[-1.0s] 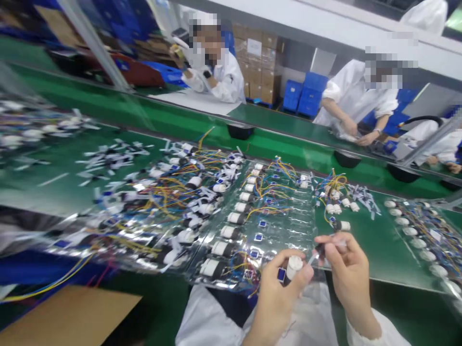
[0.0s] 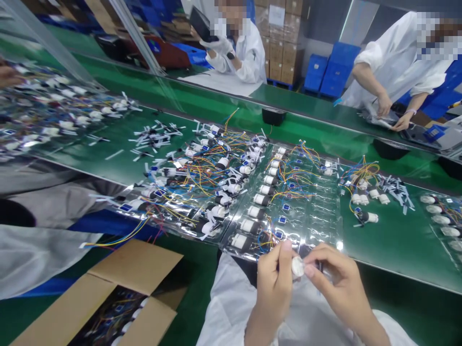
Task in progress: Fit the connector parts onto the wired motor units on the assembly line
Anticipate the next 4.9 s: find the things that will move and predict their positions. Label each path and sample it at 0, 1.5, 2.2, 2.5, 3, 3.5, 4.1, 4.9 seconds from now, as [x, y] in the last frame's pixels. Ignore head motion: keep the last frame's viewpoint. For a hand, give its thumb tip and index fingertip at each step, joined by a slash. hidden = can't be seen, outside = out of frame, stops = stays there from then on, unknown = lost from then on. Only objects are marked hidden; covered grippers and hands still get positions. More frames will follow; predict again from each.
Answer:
white and black wired motor unit: [297, 268] [307, 279] [306, 288] [312, 266] [316, 264] [312, 257] [308, 245] [341, 257]
black connector with translucent tubes: [313, 266] hidden hidden hidden hidden hidden [336, 249] [363, 248]
left hand: [291, 243]/[298, 269] [304, 255]/[302, 281] [316, 245]/[308, 275] [307, 229]/[307, 259] [311, 241]/[312, 260] [307, 226]/[306, 249] [303, 220]/[305, 236] [306, 247]/[302, 249]
right hand: [303, 267]/[302, 269] [317, 271]/[310, 285] [326, 282]/[310, 293] [336, 270]/[318, 280] [326, 260]/[321, 270] [332, 259]/[317, 268] [338, 249]/[335, 238] [370, 243]/[363, 232]

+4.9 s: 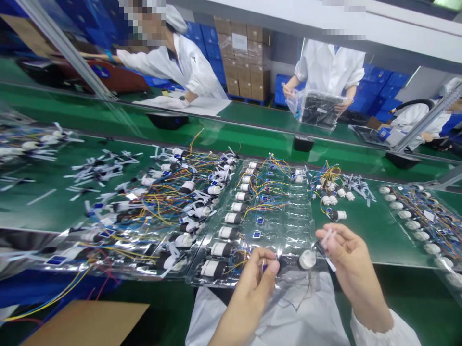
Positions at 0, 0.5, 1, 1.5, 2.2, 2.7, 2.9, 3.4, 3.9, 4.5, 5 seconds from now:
white and black wired motor unit: [308, 259] [316, 251] [303, 263] hidden hidden hidden hidden [321, 234] [305, 184] [296, 187] [298, 182]
black connector with translucent tubes: [323, 246] [326, 245] [295, 259] [293, 267] [295, 263] [293, 271] [301, 258] [325, 218] [315, 179] [310, 183] [306, 186]
left hand: [276, 258]/[276, 261] [280, 275]/[286, 258] [274, 264]/[280, 256] [277, 270]/[280, 268] [274, 266]/[284, 266] [274, 271]/[289, 270] [273, 273]/[292, 270] [283, 256]/[289, 262] [285, 154]/[283, 155] [275, 160]/[272, 159] outside
right hand: [326, 241]/[324, 231] [330, 238]/[326, 246] [294, 268]/[293, 264] [283, 269]/[282, 274] [289, 264]/[285, 271] [301, 263]/[286, 273] [301, 263]/[288, 276] [318, 210]/[318, 219] [312, 166]/[312, 169] [294, 183]/[294, 178] [337, 163]/[337, 159]

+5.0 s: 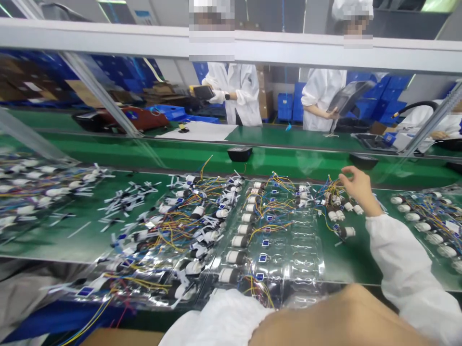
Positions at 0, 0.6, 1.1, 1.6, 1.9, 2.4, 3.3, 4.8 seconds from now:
left hand: outside [380, 237]/[361, 244] [349, 181]/[346, 195] [335, 185]/[332, 188] [332, 194]/[334, 195] [330, 197]/[334, 200] [337, 196]/[348, 193] [341, 199]/[334, 201]
right hand: [340, 176]/[340, 172] [332, 178]/[331, 180] [367, 166]/[365, 171] [375, 164]/[372, 167] [367, 171]/[363, 173] [368, 169]/[364, 171] [374, 158]/[375, 165] [367, 168]/[366, 173]

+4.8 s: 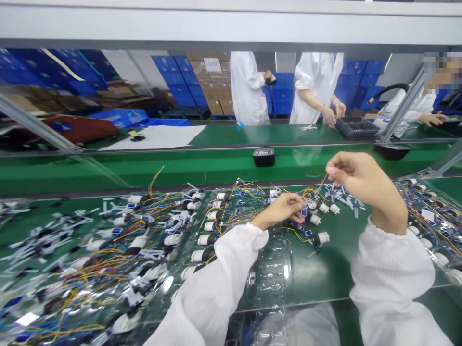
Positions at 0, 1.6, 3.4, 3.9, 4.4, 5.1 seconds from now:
white and black wired motor unit: [311, 207] [279, 206] hidden outside outside [216, 345]
black connector with translucent tubes: hidden hidden [371, 234] [281, 325] outside hidden
left hand: [310, 206]/[304, 208] [281, 211]/[284, 206] unknown
right hand: [330, 171]/[328, 177] [325, 176]/[323, 183] [367, 237]/[369, 227] [280, 333]/[279, 303] outside outside

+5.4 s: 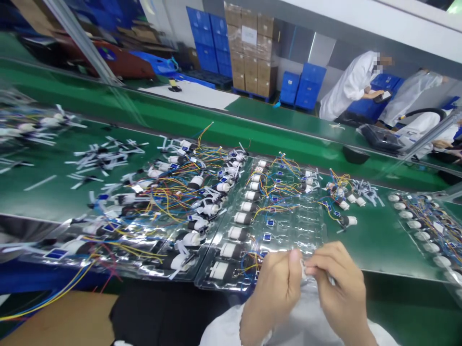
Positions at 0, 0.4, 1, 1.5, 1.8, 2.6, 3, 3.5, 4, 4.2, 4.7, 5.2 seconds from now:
white and black wired motor unit: [302, 268] [299, 272] [290, 282] [292, 284] [279, 299] [277, 276] [289, 274] [328, 287] hidden hidden hidden hidden
black connector with translucent tubes: hidden hidden hidden hidden [292, 273] [296, 268] [301, 243] [334, 263] [300, 271] [299, 277] [304, 279] [305, 278]
left hand: [297, 252]/[299, 281] [294, 254]/[292, 287] [288, 258]/[287, 293] [285, 258]/[283, 288] [294, 267]/[286, 297] [269, 262]/[279, 286] [279, 260]/[289, 262] [274, 265]/[269, 255] [288, 277]/[288, 265] [292, 278]/[290, 274] [293, 281]/[294, 279] [287, 286]/[300, 280]
right hand: [312, 259]/[305, 274] [312, 270]/[303, 276] [308, 278]/[294, 291] [315, 277]/[292, 285] [308, 298]/[286, 298] [289, 279]/[286, 263] [305, 244]/[301, 242] [334, 241]/[321, 247] [302, 276]/[294, 273] [300, 278]/[294, 280] [303, 282]/[297, 282] [310, 276]/[301, 287]

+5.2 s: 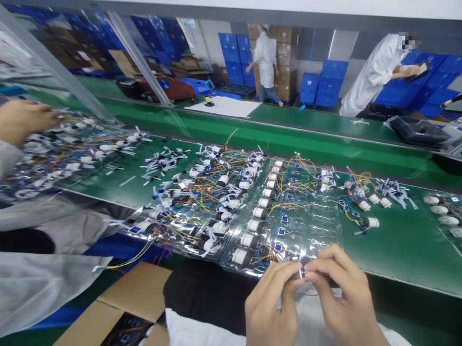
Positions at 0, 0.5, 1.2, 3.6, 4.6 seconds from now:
white and black wired motor unit: hidden [309, 279] hidden [373, 293] [336, 257]
black connector with translucent tubes: [309, 269] [311, 267] hidden [375, 281] [352, 235]
left hand: [293, 275]/[305, 271] [300, 269]/[306, 271] [293, 278]/[309, 280] [288, 267]/[298, 269] [272, 283]/[275, 287]
right hand: [314, 269]/[305, 277] [314, 266]/[308, 272] [309, 278]/[308, 294] [370, 268]/[375, 288] [349, 233]/[352, 242]

